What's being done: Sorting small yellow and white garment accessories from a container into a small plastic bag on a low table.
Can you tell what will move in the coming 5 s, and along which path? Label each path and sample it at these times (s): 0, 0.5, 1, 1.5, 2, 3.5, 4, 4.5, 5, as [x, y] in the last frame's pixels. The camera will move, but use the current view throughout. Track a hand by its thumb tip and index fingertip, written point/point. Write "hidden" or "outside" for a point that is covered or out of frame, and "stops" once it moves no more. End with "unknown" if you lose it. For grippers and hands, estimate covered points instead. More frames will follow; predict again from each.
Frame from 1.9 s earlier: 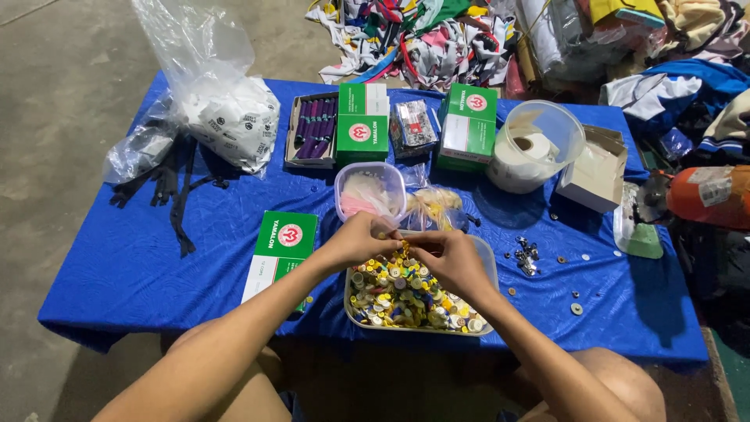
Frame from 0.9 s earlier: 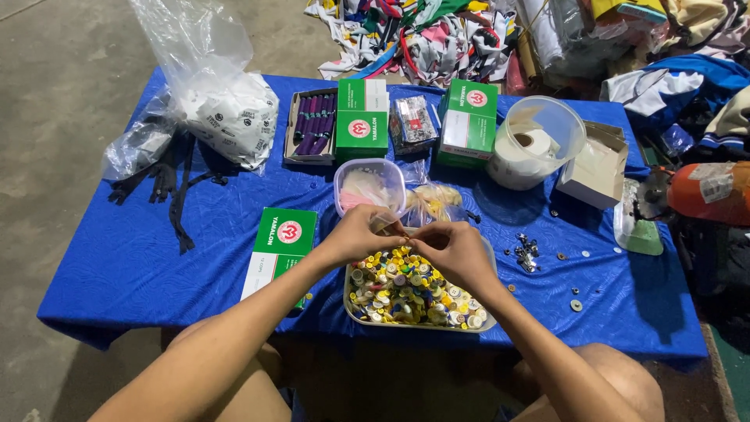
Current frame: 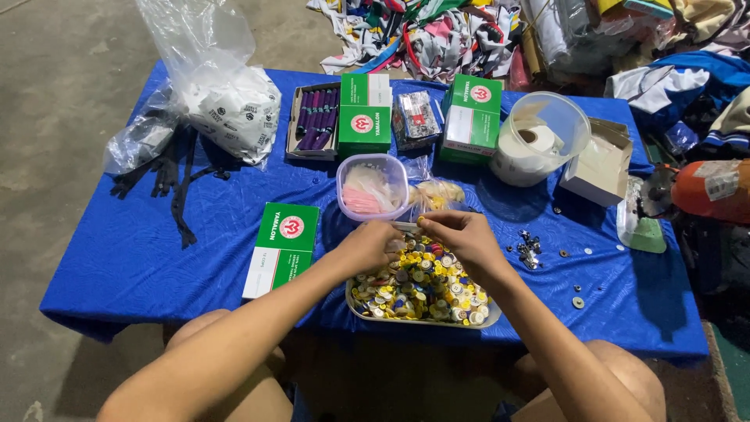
small clear plastic bag: [396, 238] [392, 237] [388, 236] [392, 236] [390, 222] [404, 234] [411, 230] stops
left hand: [397, 262]/[401, 247] [397, 256]/[405, 249] [391, 243]/[395, 231] [402, 247]/[401, 239] [412, 234]/[409, 226] [420, 252]/[408, 234] [420, 259]/[411, 239] [435, 253]/[425, 239] [422, 248]/[417, 238]
right hand: [420, 222]/[420, 217] [448, 206]/[441, 217] [421, 262]/[423, 252] [415, 253]/[415, 251] [417, 237]/[412, 232] [418, 227]/[416, 222] [428, 216]/[415, 216] [460, 191]/[416, 191] [430, 209]/[401, 195]

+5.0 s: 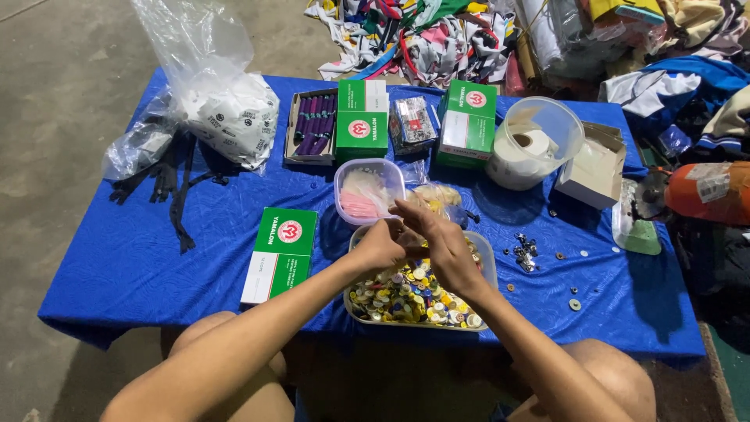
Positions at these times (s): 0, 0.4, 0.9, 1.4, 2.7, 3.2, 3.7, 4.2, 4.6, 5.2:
small clear plastic bag: [409, 238] [405, 235] [413, 242] [405, 237] [406, 222] [399, 237] [396, 223] [354, 195] [384, 227] [387, 240]
left hand: [419, 251]/[414, 241] [425, 253]/[414, 235] [440, 257]/[434, 240] [427, 255]/[412, 242] [403, 250]/[410, 220] [405, 260]/[410, 238] [407, 242]/[388, 222] [373, 202]/[365, 204] [395, 234]/[384, 245] [399, 245]/[386, 260]
right hand: [425, 212]/[397, 199] [441, 201]/[422, 198] [431, 213]/[414, 236] [483, 190]/[441, 186] [408, 236]/[411, 234] [399, 236]/[395, 231] [419, 215]/[415, 209] [354, 294]/[350, 265] [405, 291]/[410, 289] [449, 286]/[457, 281]

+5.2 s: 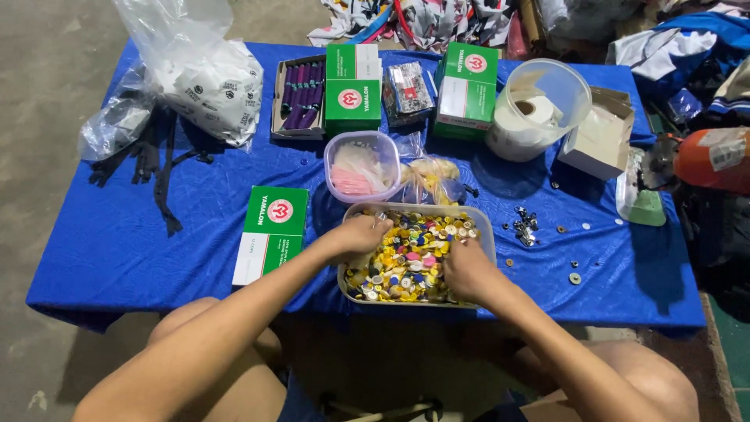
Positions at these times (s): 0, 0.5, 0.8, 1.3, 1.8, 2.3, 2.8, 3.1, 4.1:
small clear plastic bag: [382, 218] hidden hidden hidden [387, 225] [396, 236] [393, 234] [397, 229] [392, 224]
left hand: [394, 223]/[381, 239] [394, 215]/[395, 229] [391, 214]/[399, 234] [404, 222]/[406, 240] [402, 223]/[393, 231] [406, 245]/[408, 229] [403, 237]/[405, 228] [406, 236]/[409, 221] [396, 224]/[409, 215]
right hand: [446, 264]/[454, 259] [417, 248]/[419, 250] [414, 223]/[423, 235] [415, 218]/[433, 232] [417, 220]/[425, 223] [419, 228]/[426, 229] [429, 241]/[426, 242] [418, 238]/[410, 240] [418, 237]/[410, 224]

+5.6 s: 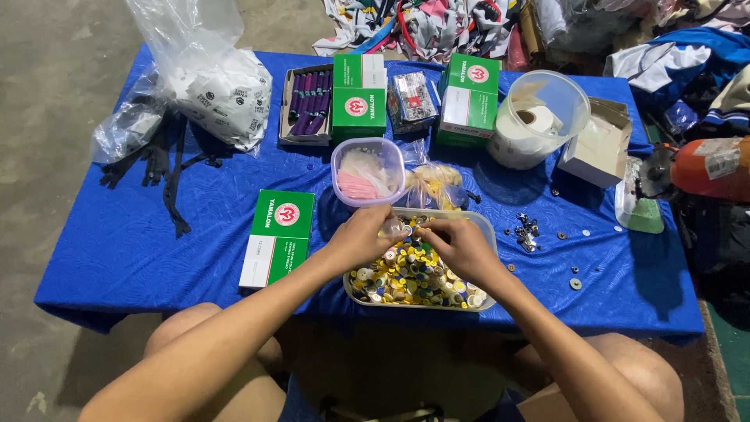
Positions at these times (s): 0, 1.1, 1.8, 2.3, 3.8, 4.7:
small yellow buttons: hidden hidden hidden hidden [408, 244] [408, 229]
left hand: [403, 239]/[395, 224] [416, 252]/[409, 239] [407, 200]/[416, 239] [424, 213]/[421, 243] [405, 239]/[403, 237] [409, 237]/[409, 225]
right hand: [419, 231]/[415, 231] [420, 209]/[420, 240] [437, 210]/[438, 246] [417, 219]/[435, 258] [406, 252]/[405, 242] [412, 238]/[410, 227]

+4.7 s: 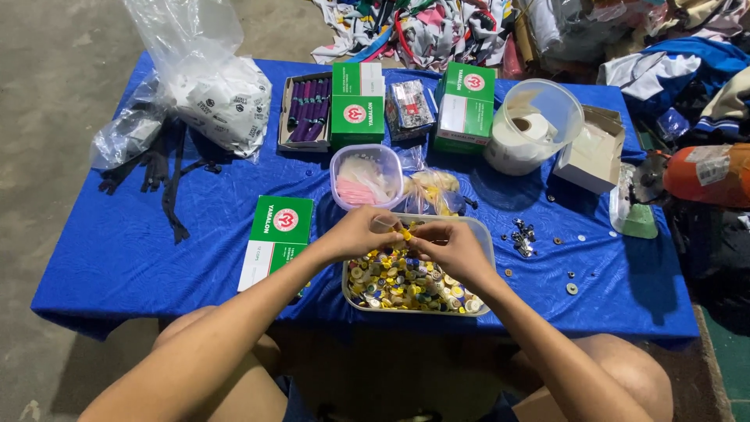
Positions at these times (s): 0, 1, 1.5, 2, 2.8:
left hand: [407, 242]/[406, 230] [395, 232]/[399, 223] [406, 243]/[404, 226] [403, 236]/[402, 224] [407, 235]/[404, 225]

